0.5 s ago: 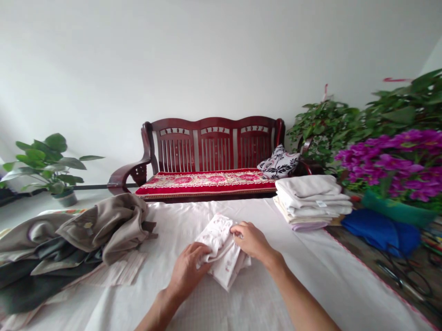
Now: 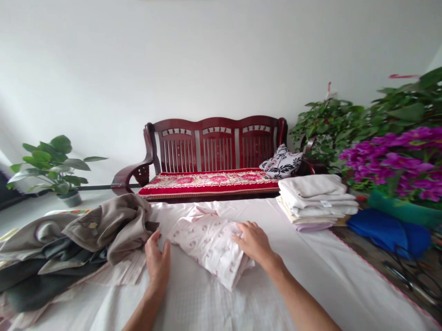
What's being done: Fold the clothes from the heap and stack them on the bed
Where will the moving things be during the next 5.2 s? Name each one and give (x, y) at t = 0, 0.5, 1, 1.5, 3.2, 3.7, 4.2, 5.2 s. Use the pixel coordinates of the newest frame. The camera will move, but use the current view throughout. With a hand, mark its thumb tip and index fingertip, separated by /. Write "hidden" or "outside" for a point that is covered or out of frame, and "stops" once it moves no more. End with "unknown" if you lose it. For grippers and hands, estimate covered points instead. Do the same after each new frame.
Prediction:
pale pink printed baby shirt: (207, 241) (209, 242) (201, 255) (190, 250) (203, 237) (150, 204) (83, 229) (83, 231)
pale pink printed baby pants: hidden hidden hidden (233, 275) (231, 263) (230, 255) (231, 256) (235, 248)
left hand: (166, 239)/(161, 232) (187, 245)/(190, 244) (185, 248)/(182, 243) (157, 240)/(157, 237) (195, 250)/(197, 243) (118, 195)/(119, 195) (111, 219)/(104, 220) (225, 261)/(231, 253)
right hand: (234, 236)/(235, 229) (240, 225)/(238, 224) (203, 264)/(198, 263) (234, 236)/(230, 239) (256, 225)/(254, 222) (256, 226)/(254, 223) (254, 226)/(252, 224) (253, 225)/(250, 223)

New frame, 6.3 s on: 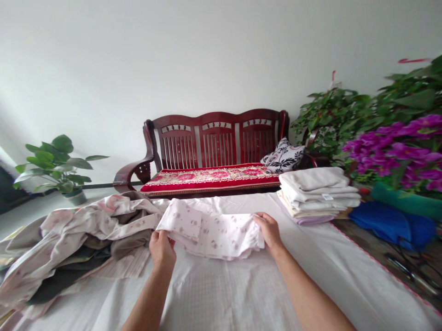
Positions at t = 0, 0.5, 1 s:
left hand: (169, 228)/(168, 227) (180, 235)/(183, 230) (166, 227)/(166, 227)
right hand: (255, 216)/(253, 218) (244, 240)/(241, 237) (248, 235)/(246, 240)

